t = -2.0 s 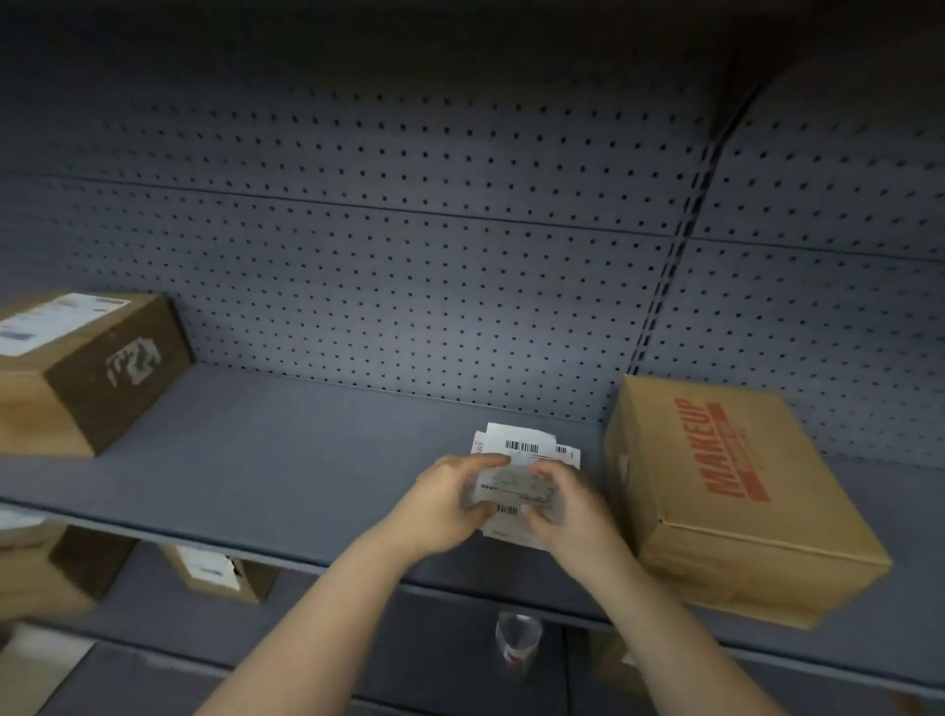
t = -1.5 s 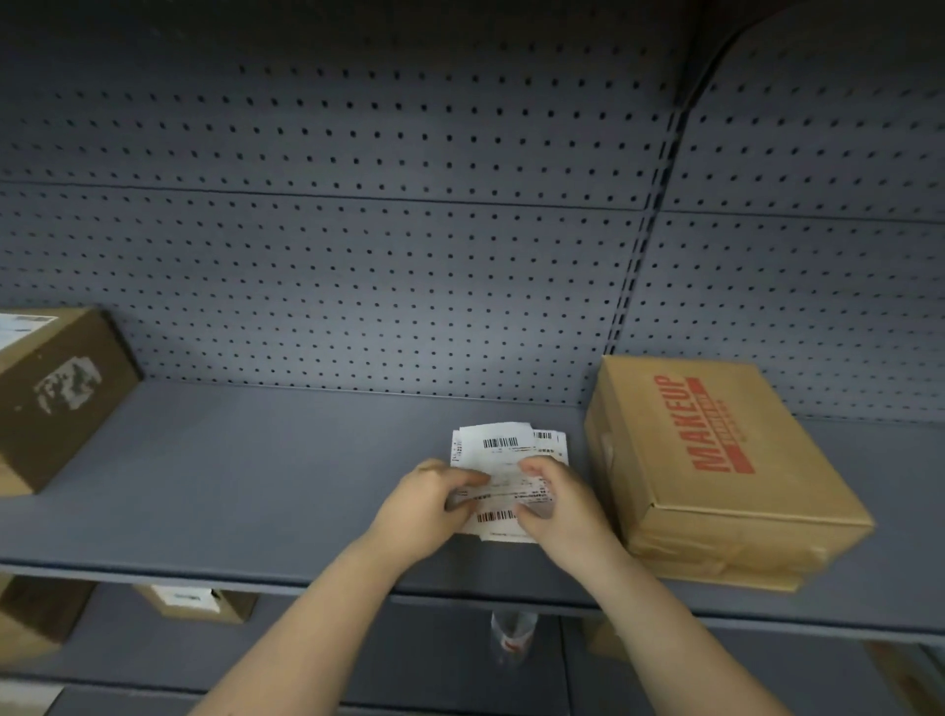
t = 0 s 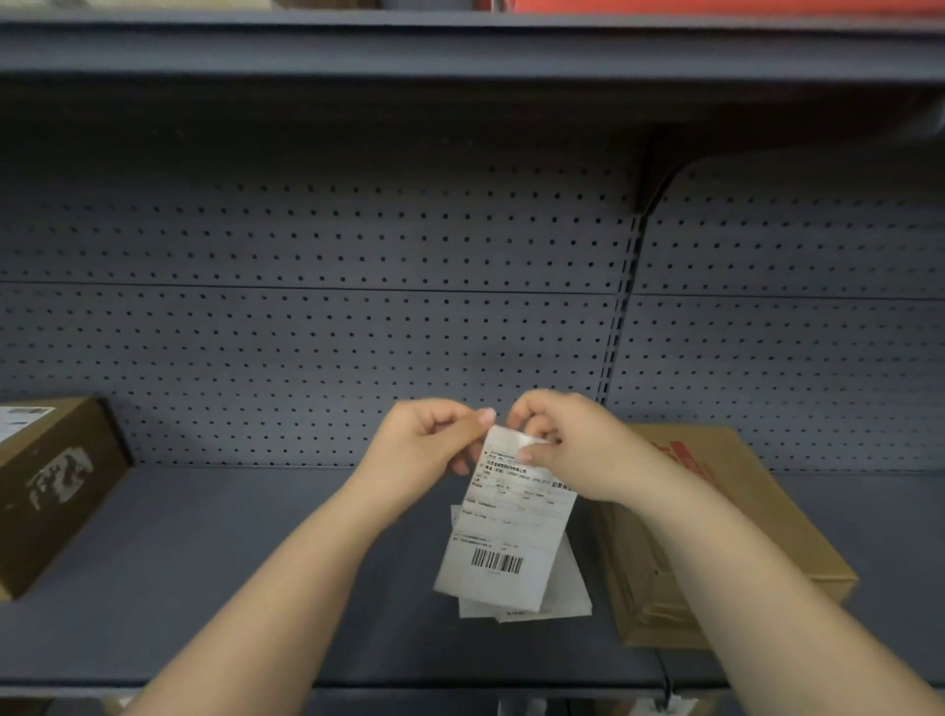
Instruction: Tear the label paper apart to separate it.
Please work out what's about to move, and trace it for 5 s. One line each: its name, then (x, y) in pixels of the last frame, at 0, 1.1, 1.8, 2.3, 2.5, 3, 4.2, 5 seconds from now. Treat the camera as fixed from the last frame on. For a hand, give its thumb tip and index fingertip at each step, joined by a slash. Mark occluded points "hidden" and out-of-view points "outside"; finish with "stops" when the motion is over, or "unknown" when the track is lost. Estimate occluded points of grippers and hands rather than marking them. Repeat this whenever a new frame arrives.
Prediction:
printed shipping label: (506, 520) (514, 461) (530, 544) (534, 547) (535, 545) (526, 530) (567, 422) (618, 397)
white label backing paper: (506, 520) (512, 461) (527, 543) (530, 546) (531, 544) (523, 530) (502, 430) (486, 473)
left hand: (493, 414)/(496, 444) (499, 447)/(515, 451) (513, 447)/(536, 463) (520, 465)/(548, 468) (517, 462)/(547, 467) (522, 457)/(533, 470) (453, 452)/(470, 461) (419, 490)/(410, 501)
right hand: (511, 451)/(507, 441) (510, 457)/(508, 444) (527, 453)/(524, 446) (535, 460)/(531, 449) (534, 461)/(529, 451) (536, 453)/(524, 449) (627, 418)/(612, 413) (720, 385)/(698, 373)

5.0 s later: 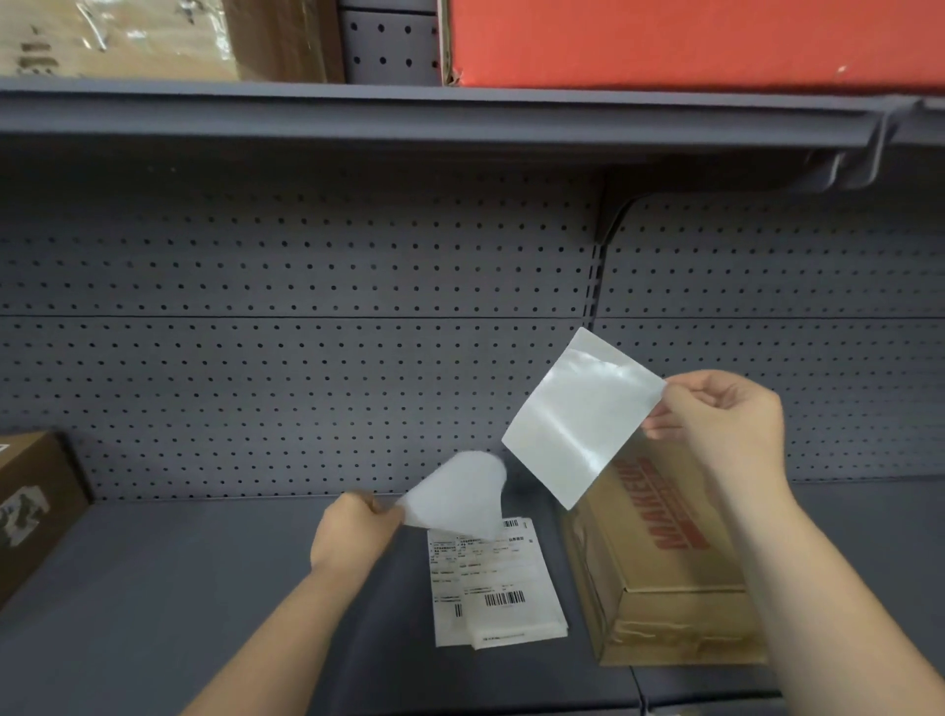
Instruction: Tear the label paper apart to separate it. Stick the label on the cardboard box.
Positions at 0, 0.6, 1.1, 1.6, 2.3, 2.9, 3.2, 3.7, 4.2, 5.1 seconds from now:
printed shipping label: (583, 418) (520, 437) (541, 404) (625, 412) (667, 432) (671, 491) (667, 496) stops
white label backing paper: (461, 496) (441, 541) stops
left hand: (393, 517)/(383, 529) (427, 461)/(432, 461) (528, 441)/(530, 410) (608, 407)/(610, 382) (653, 423)/(644, 407) (662, 467)/(608, 420) (655, 477)/(608, 418) (650, 480)/(612, 429) (666, 501)/(679, 496) (654, 492)/(672, 484)
right hand: (676, 404)/(655, 393) (603, 418)/(588, 412) (570, 398)/(554, 388) (668, 387)/(675, 377) (700, 427)/(699, 430) (697, 474)/(708, 488) (697, 483)/(705, 494) (693, 487)/(699, 497) (681, 507)/(672, 503) (669, 489)/(654, 485)

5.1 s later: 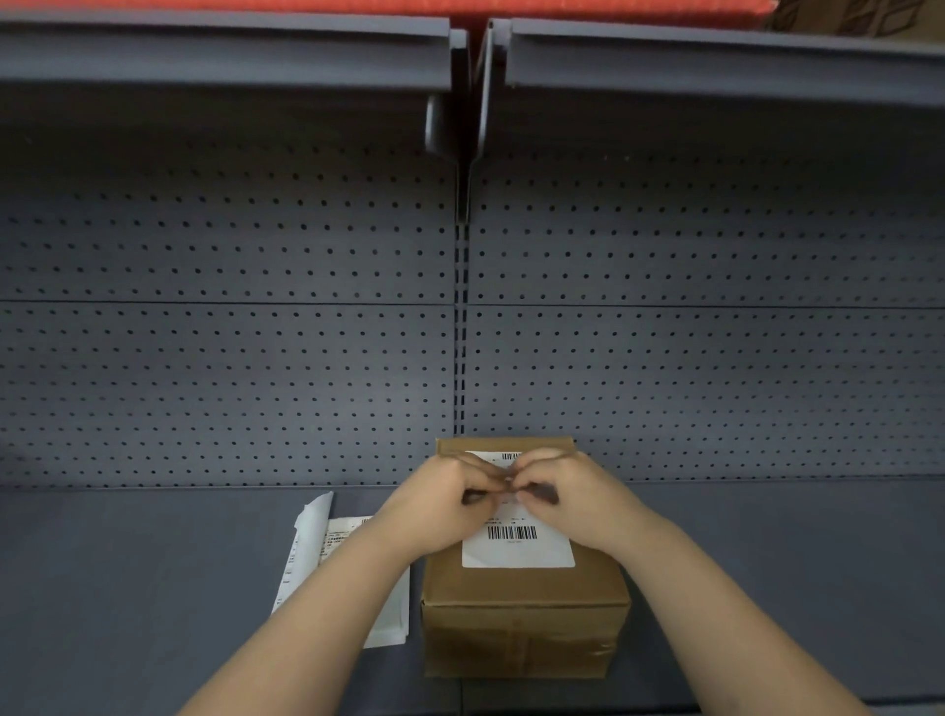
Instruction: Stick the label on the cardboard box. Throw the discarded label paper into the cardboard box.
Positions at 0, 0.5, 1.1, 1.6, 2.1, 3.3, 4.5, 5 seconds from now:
left hand: (500, 495)/(522, 486) (472, 482)/(485, 466) (475, 460)/(477, 450) (473, 482)/(484, 465) (519, 548)/(514, 534) (446, 575)/(451, 575) (169, 551)/(173, 502) (172, 572)/(176, 524)
right hand: (518, 492)/(506, 487) (554, 488)/(555, 486) (538, 474)/(540, 454) (556, 482)/(541, 459) (522, 550)/(508, 525) (595, 589)/(583, 569) (258, 549)/(263, 503) (309, 560)/(285, 534)

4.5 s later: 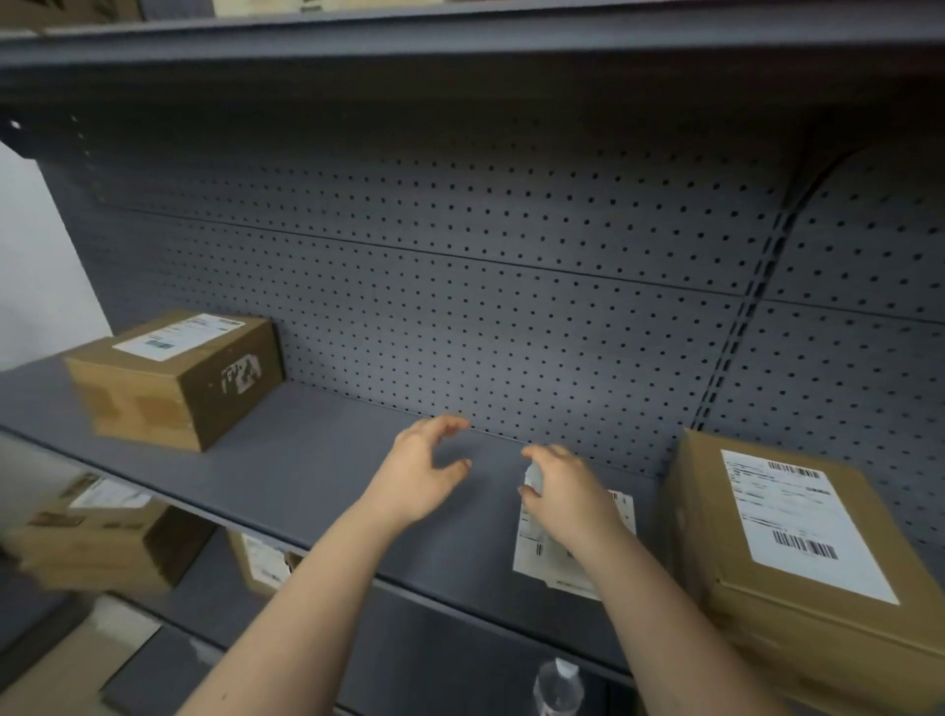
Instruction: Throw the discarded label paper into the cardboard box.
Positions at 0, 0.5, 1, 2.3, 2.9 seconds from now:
white label backing paper: (533, 484) (539, 484) (637, 412) hidden hidden
left hand: (464, 461)/(467, 423) (459, 479)/(460, 442) (595, 437)/(604, 395) unknown
right hand: (523, 482)/(525, 445) (550, 507)/(527, 477) (655, 447)/(639, 402) unknown

